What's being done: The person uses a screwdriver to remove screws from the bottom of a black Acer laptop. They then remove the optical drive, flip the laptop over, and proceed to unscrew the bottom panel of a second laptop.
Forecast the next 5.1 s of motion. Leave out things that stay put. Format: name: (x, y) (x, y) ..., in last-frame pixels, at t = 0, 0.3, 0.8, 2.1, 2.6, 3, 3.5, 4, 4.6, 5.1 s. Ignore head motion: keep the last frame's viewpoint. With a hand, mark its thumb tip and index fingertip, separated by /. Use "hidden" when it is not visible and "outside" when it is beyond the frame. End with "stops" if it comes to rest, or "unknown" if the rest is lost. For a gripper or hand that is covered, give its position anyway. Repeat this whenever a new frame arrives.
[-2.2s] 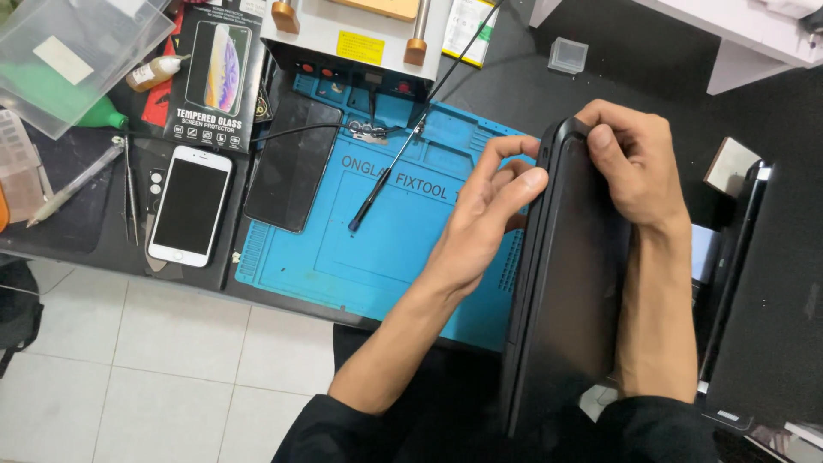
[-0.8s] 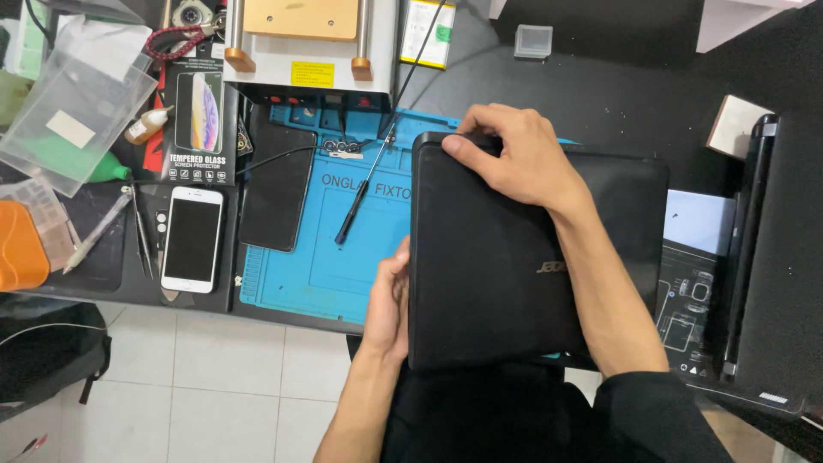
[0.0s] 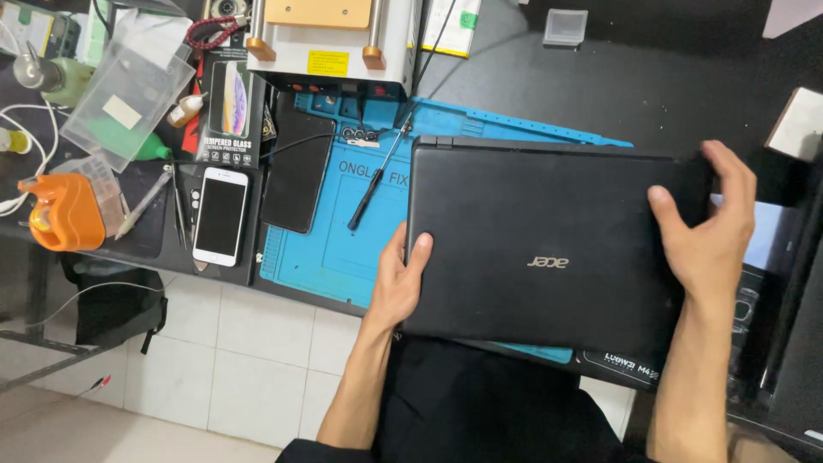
slim black Acer laptop: (556, 247) (566, 236) (565, 219) (543, 216) (554, 226) (549, 238) stops
thick black Acer laptop with orange latch: (800, 302) (800, 302) (800, 302) (800, 302) (800, 302) (800, 302) (797, 316) (754, 317) (551, 221) (521, 205)
left hand: (428, 238)/(436, 221) (440, 213)/(444, 195) (451, 178)/(448, 163) (469, 181)/(437, 168) (632, 245)/(653, 187) outside outside/(820, 165) (744, 204)/(684, 180) (466, 188)/(443, 172) (435, 176)/(403, 142)
right hand: (656, 193)/(705, 153) (681, 228)/(729, 167) (699, 249)/(730, 206) (675, 245)/(730, 230) (788, 308)/outside outside (812, 424)/outside outside (675, 291)/(733, 256) (644, 270)/(677, 230)

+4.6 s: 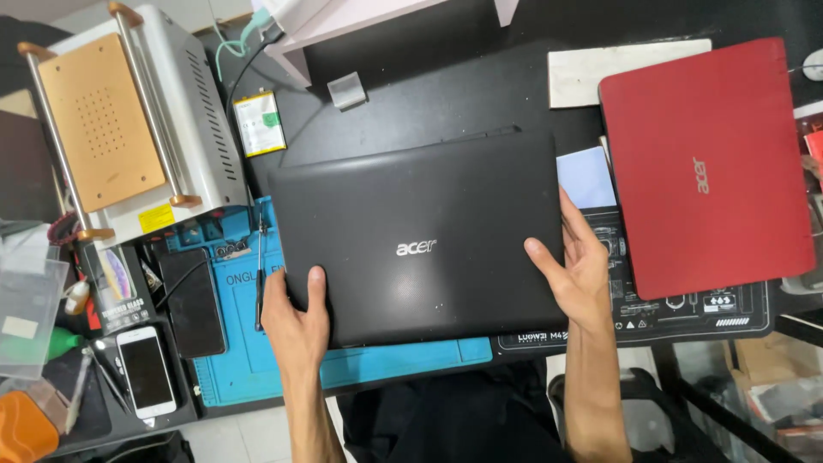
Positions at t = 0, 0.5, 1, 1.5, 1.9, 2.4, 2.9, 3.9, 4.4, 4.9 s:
thick black Acer laptop with orange latch: (419, 239) (393, 239) (430, 233) (633, 204) (744, 184) (751, 181) (694, 167) (430, 249) (425, 292) (431, 289)
left hand: (316, 267)/(299, 262) (295, 269)/(263, 257) (342, 260)/(303, 233) (531, 157)/(514, 87) (700, 92)/(700, 48) (713, 80)/(711, 18) (612, 67)/(584, 21) (323, 284)/(262, 255) (304, 315)/(273, 305) (302, 346)/(280, 308)
right hand: (526, 243)/(554, 186) (497, 239)/(511, 188) (540, 250)/(566, 192) (729, 298)/(783, 266) (772, 301)/(815, 298) (765, 298)/outside (747, 278)/(819, 263) (615, 229)/(592, 185) (618, 253)/(576, 206) (547, 247)/(545, 193)

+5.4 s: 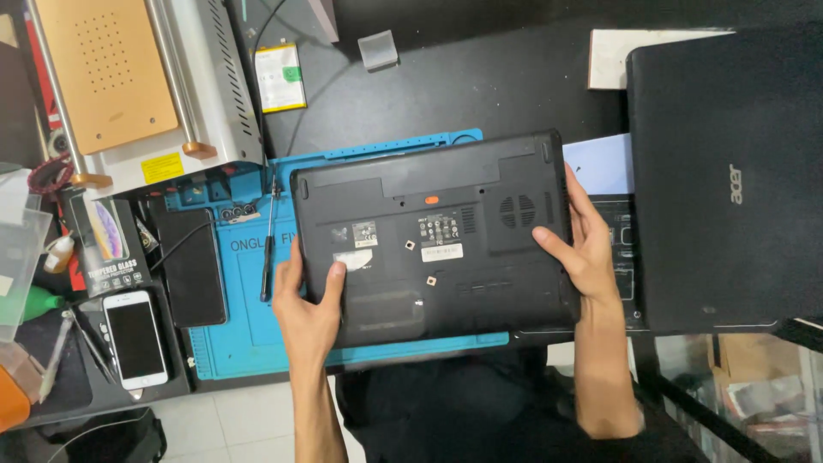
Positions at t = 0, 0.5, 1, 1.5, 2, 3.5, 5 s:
thick black Acer laptop with orange latch: (435, 239) (430, 223) (428, 224) (422, 224) (428, 222) stops
black-handled screwdriver: (271, 239) (271, 239) (271, 239) (271, 239) (265, 233) (347, 204) (309, 202)
left hand: (342, 269)/(300, 237) (344, 240)/(292, 227) (345, 231)/(290, 223) (343, 227)/(300, 190) (267, 256)/(258, 257) (329, 238)/(329, 231) (303, 225)/(314, 227)
right hand: (534, 234)/(560, 167) (527, 203)/(561, 152) (509, 209)/(557, 154) (452, 222)/(459, 161) (429, 202)/(416, 135) (430, 221)/(414, 148) (504, 108)/(520, 116)

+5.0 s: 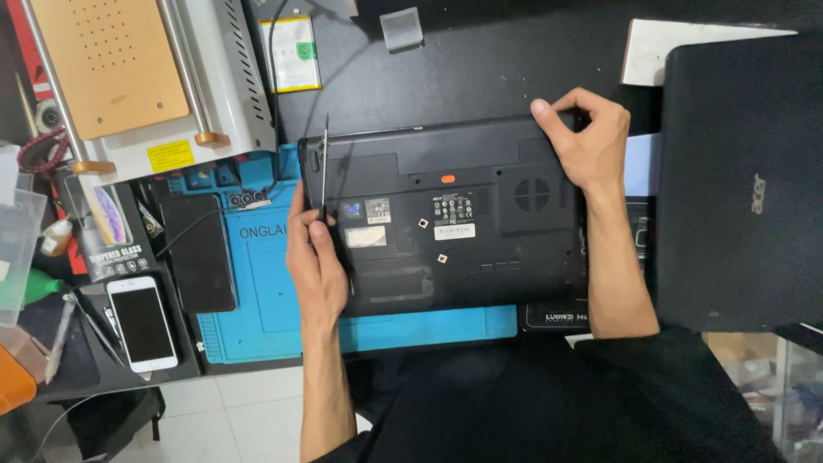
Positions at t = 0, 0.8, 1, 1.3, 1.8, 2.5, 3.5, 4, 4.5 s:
black-handled screwdriver: (323, 193) (383, 265) (423, 312) (435, 311) (471, 321) hidden hidden hidden (485, 354)
left hand: (316, 218)/(326, 218) (327, 238)/(322, 227) (369, 290)/(361, 275) (371, 305)/(377, 282) (391, 325)/(398, 303) (410, 305)/(405, 308) (419, 308)/(440, 279) (423, 302)/(423, 289) (389, 296)/(390, 282)
right hand: (536, 105)/(550, 113) (532, 117)/(544, 100) (477, 229)/(458, 186) (462, 282)/(428, 235) (463, 279)/(435, 242) (466, 267)/(454, 252) (465, 258)/(438, 239) (460, 260)/(432, 233) (461, 263)/(451, 250)

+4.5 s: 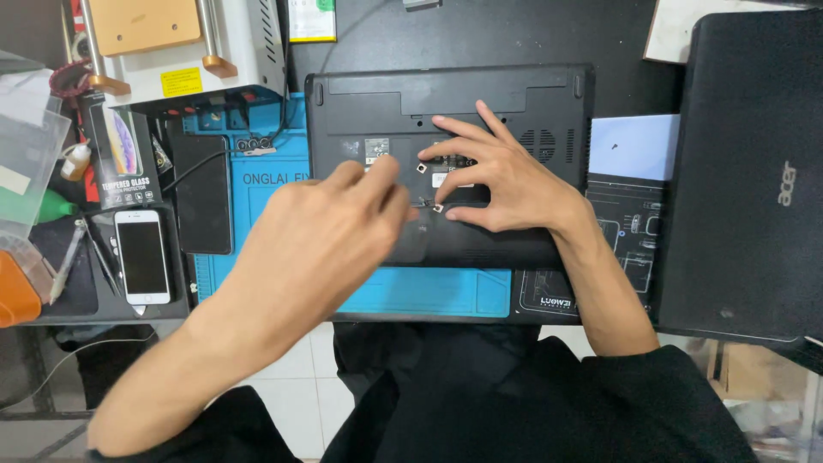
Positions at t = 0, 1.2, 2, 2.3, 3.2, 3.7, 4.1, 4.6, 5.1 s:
black-handled screwdriver: (419, 207) (362, 230) (363, 229) (373, 219) (390, 214) (401, 211) (371, 210) (246, 209) (229, 238)
tiny black screw: hidden hidden hidden hidden hidden hidden (434, 203) (428, 189) (373, 196)
left hand: (367, 225)/(368, 208) (332, 237)/(327, 233) (326, 238)/(320, 228) (334, 228)/(332, 215) (395, 249)/(417, 210) (351, 250)/(365, 218) (338, 220)/(314, 225) (222, 245)/(226, 245) (214, 282)/(215, 277)
right hand: (455, 221)/(445, 205) (452, 204)/(447, 199) (445, 217)/(447, 212) (445, 217)/(447, 212) (450, 218)/(444, 205) (450, 222)/(446, 212) (443, 215)/(443, 210) (438, 195)/(428, 182) (295, 215)/(291, 212)

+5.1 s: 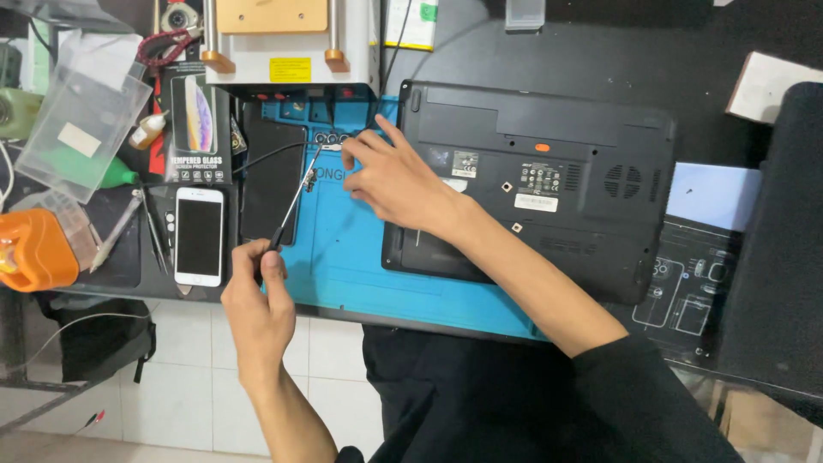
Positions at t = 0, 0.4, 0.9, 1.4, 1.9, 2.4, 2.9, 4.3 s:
black-handled screwdriver: (289, 212) (259, 240) (344, 237) (368, 192) (439, 246) (287, 315) (287, 277) (548, 244)
tiny black screw: (449, 195) (406, 192) (356, 188) stops
left hand: (269, 255)/(268, 250) (252, 273)/(247, 271) (323, 256)/(321, 236) (352, 207)/(346, 193) (397, 202)/(380, 167) (275, 286)/(261, 275) (274, 283)/(268, 283) (512, 252)/(515, 230)
right hand: (359, 200)/(356, 197) (359, 216)/(335, 197) (436, 210)/(420, 160) (464, 207)/(456, 152) (590, 179)/(635, 121) (602, 185)/(652, 136) (609, 185)/(654, 135) (586, 270)/(609, 227)

